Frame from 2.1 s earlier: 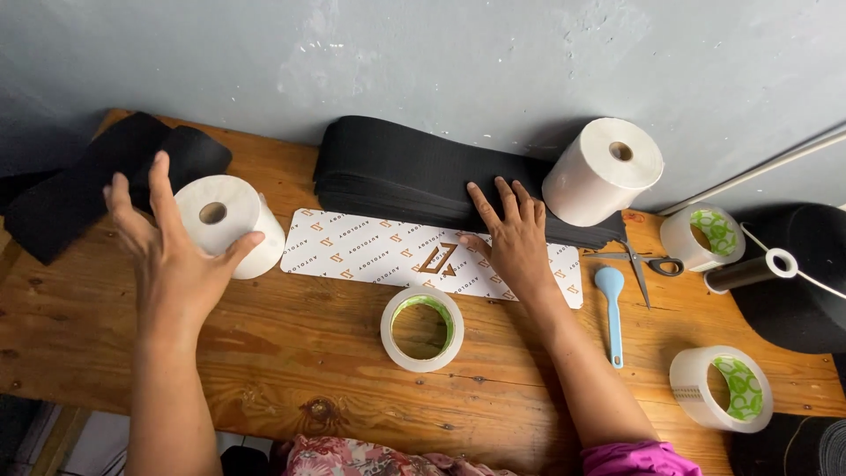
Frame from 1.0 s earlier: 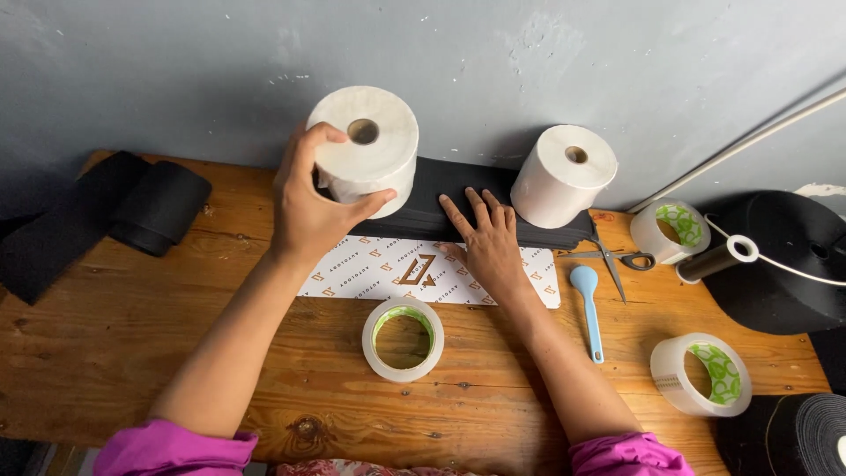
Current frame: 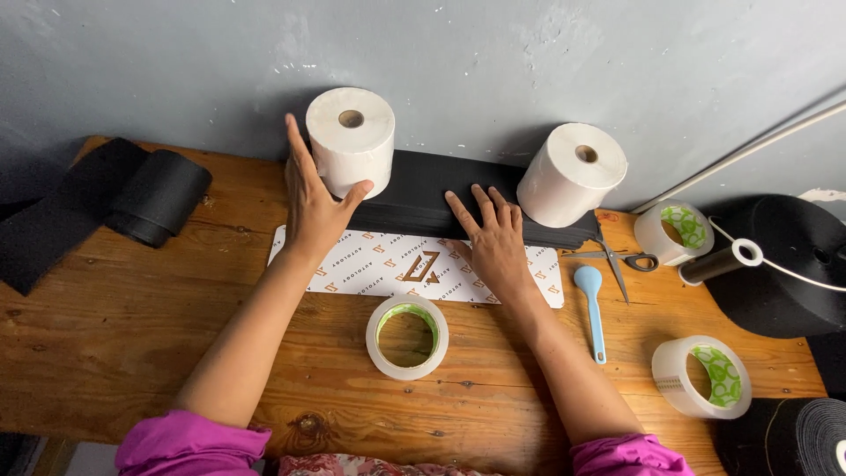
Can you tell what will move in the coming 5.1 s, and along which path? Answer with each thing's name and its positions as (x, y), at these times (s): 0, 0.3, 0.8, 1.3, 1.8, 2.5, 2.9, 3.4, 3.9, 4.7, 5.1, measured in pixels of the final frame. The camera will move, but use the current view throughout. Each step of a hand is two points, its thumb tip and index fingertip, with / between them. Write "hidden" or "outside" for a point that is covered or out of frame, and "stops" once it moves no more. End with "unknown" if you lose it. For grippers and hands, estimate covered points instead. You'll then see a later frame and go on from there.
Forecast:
clear tape roll with green core: (407, 336) (407, 336) (407, 336) (407, 336) (407, 336) (407, 336) (444, 282) (465, 177) stops
small roll of black velcro strip: (159, 197) (159, 197) (159, 197) (159, 197) (159, 197) (159, 197) (159, 197) (159, 197) (159, 197) (168, 178) (138, 182)
left hand: (373, 177)/(289, 117) (342, 213)/(310, 170) (343, 213)/(312, 171) (297, 215)/(290, 171) (301, 210)/(302, 172) (318, 201)/(297, 169) (305, 198)/(289, 170) (313, 197)/(297, 168) (313, 196)/(305, 173) (195, 192)/(134, 179) (139, 176)/(113, 177)
right hand: (451, 243)/(448, 193) (440, 246)/(448, 191) (445, 245)/(451, 190) (475, 252)/(471, 208) (480, 250)/(486, 210) (427, 409)/(411, 338) (454, 330)/(467, 302) (455, 211)/(474, 181) (413, 302)/(415, 274) (418, 286)/(417, 262) (423, 286)/(423, 265)

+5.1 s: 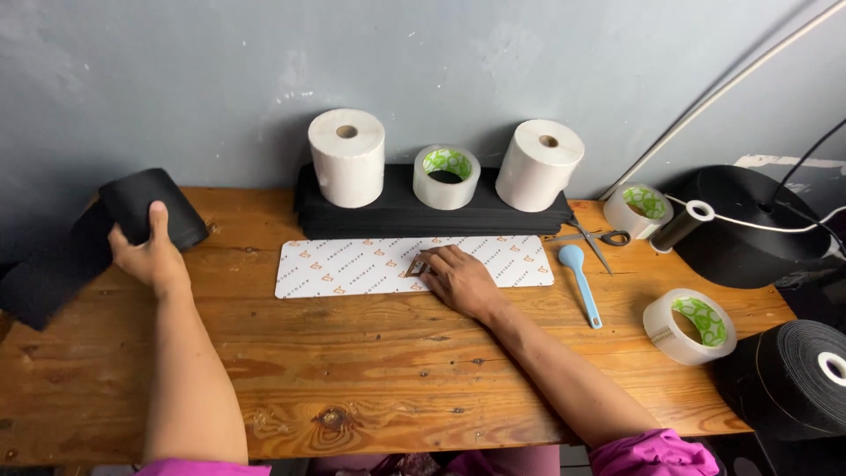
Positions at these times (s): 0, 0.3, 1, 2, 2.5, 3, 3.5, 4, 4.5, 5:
small roll of black velcro strip: (152, 209) (145, 207) (396, 259) (418, 246) (435, 251) (440, 264) (441, 284) (421, 264) (465, 301) (432, 307)
left hand: (153, 204)/(128, 209) (129, 207)/(108, 216) (391, 247)/(400, 229) (415, 290)/(372, 211) (428, 287)/(404, 218) (423, 297)/(407, 232) (412, 313)/(414, 242) (414, 292)/(382, 232) (423, 337)/(445, 258) (433, 335)/(434, 270)
right hand: (420, 274)/(417, 256) (419, 274)/(417, 256) (444, 251)/(424, 236) (472, 243)/(486, 226) (487, 258)/(498, 244) (481, 275)/(491, 257) (486, 293)/(495, 284) (490, 282)/(498, 271) (503, 269)/(508, 251) (486, 290)/(483, 271)

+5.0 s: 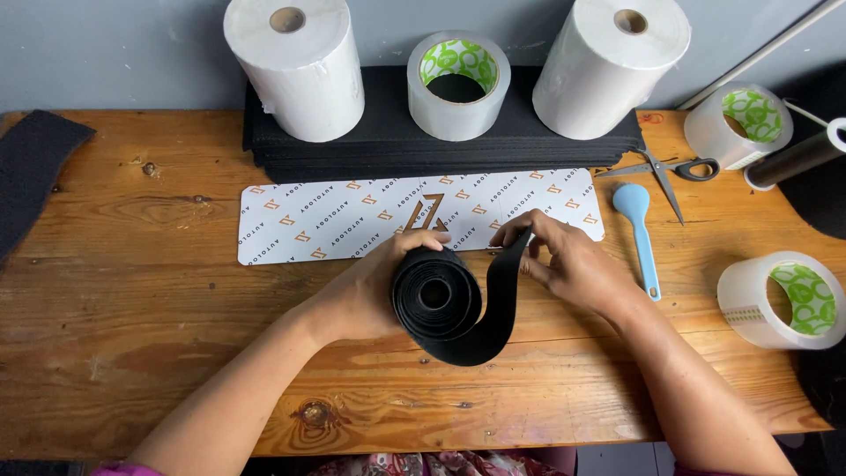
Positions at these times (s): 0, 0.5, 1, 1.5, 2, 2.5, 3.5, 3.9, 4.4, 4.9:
small roll of black velcro strip: (438, 294) (429, 287) (387, 297) (352, 257) (341, 262) (313, 254) (198, 197) (167, 191) (156, 187) (169, 177)
left hand: (439, 333)/(441, 248) (414, 363)/(440, 237) (388, 289)/(408, 253) (314, 248)/(369, 236) (319, 252)/(373, 233) (289, 248)/(321, 211) (143, 189)/(181, 149) (136, 175)/(114, 174) (107, 181)/(130, 174) (152, 156)/(139, 145)
right hand: (512, 265)/(511, 241) (506, 275)/(510, 253) (520, 260)/(539, 241) (552, 246)/(578, 236) (544, 256)/(572, 246) (544, 257)/(571, 244) (491, 288)/(509, 275) (495, 287)/(512, 273) (494, 285)/(511, 271) (498, 280)/(513, 265)

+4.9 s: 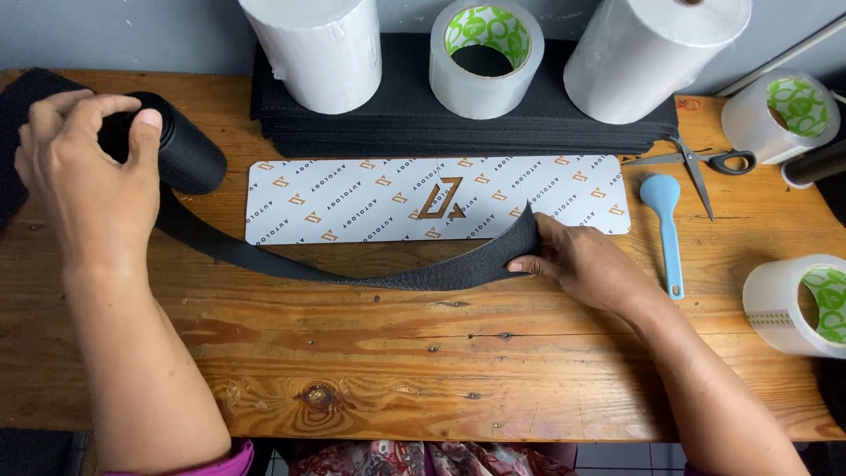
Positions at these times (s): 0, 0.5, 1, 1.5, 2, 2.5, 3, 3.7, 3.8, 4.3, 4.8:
small roll of black velcro strip: (168, 143) (191, 133) (199, 132) (207, 129) (191, 127) (173, 134) (170, 133) (186, 133) (187, 132) (174, 124) (177, 134)
long white card with printed logos: (438, 198) (438, 198) (438, 198) (440, 199) (427, 206) (415, 212) (420, 207) (466, 178) (460, 175) (413, 148) (400, 130)
left hand: (150, 119)/(136, 107) (364, 209)/(353, 170) (434, 270)/(430, 243) (440, 279)/(452, 262) (425, 301)/(449, 299) (429, 317)/(462, 308) (441, 310)/(462, 327) (414, 308)/(465, 329) (412, 307)/(464, 331) (452, 307)/(467, 320) (443, 291)/(469, 308)
right hand: (513, 267)/(530, 252) (500, 264)/(507, 244) (492, 270)/(511, 255) (567, 218)/(589, 173) (542, 235)/(581, 185) (573, 218)/(611, 139) (615, 178)/(617, 148) (808, 170)/(797, 175) (794, 170)/(790, 181) (595, 240)/(551, 261) (513, 330)/(490, 268)

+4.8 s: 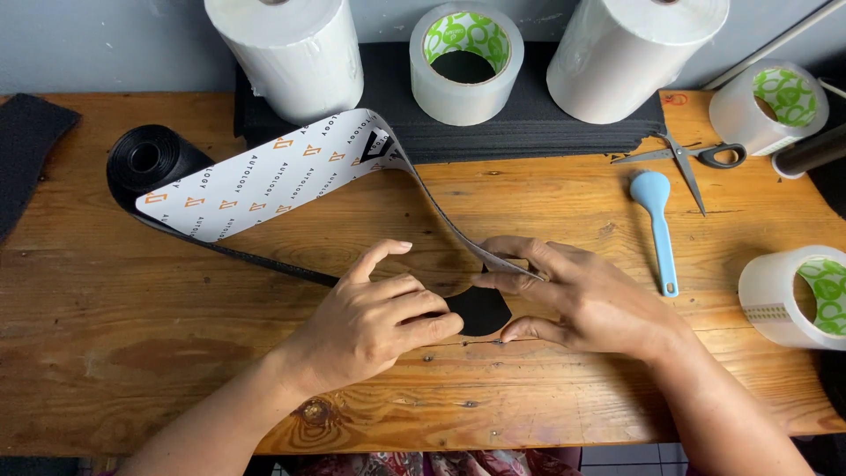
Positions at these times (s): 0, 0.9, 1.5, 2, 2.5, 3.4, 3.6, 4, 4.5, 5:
small roll of black velcro strip: (153, 163) (176, 179) (178, 180) (149, 184) (169, 201) (140, 176) (134, 175) (127, 173) (167, 186) (160, 181)
long white card with printed logos: (379, 145) (375, 149) (383, 151) (386, 154) (397, 153) (408, 154) (407, 155) (408, 154) (406, 151) (401, 152)
left hand: (431, 303)/(457, 320) (148, 138)/(154, 114) (187, 168)/(187, 133) (121, 154)/(132, 121) (153, 191)/(195, 169) (150, 169)/(151, 136) (152, 175)/(148, 131) (112, 146)/(89, 111) (144, 134)/(164, 133) (202, 166)/(198, 147)
right hand: (504, 339)/(478, 278) (526, 291)/(507, 286) (535, 277)/(519, 277) (558, 261)/(546, 253) (582, 234)/(569, 226) (606, 217)/(595, 204) stops

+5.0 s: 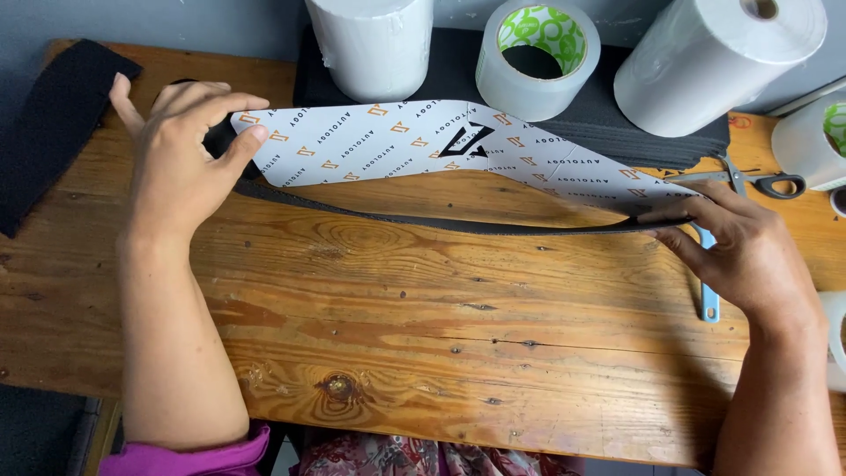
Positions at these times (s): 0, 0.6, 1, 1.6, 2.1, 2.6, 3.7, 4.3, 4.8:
small roll of black velcro strip: (219, 140) (205, 130) (202, 127) (213, 123) (220, 122) (228, 114) (220, 117) (221, 127) (217, 128)
long white card with printed logos: (467, 139) (462, 173) (462, 174) (476, 161) (458, 149) (450, 148) (450, 172) (440, 175) (428, 175)
left hand: (265, 130)/(263, 111) (245, 127)/(249, 124) (242, 135)/(250, 129) (262, 158)/(245, 150) (259, 157)/(239, 147) (242, 144)/(239, 133) (326, 167)/(319, 154) (353, 192)/(323, 177) (344, 185)/(339, 166)
right hand: (657, 229)/(646, 216) (644, 224)/(652, 219) (651, 218)/(656, 208) (652, 205)/(660, 198) (655, 198)/(691, 204) (637, 207)/(672, 196) (634, 211)/(654, 199) (627, 210)/(643, 192) (611, 213)/(628, 206)

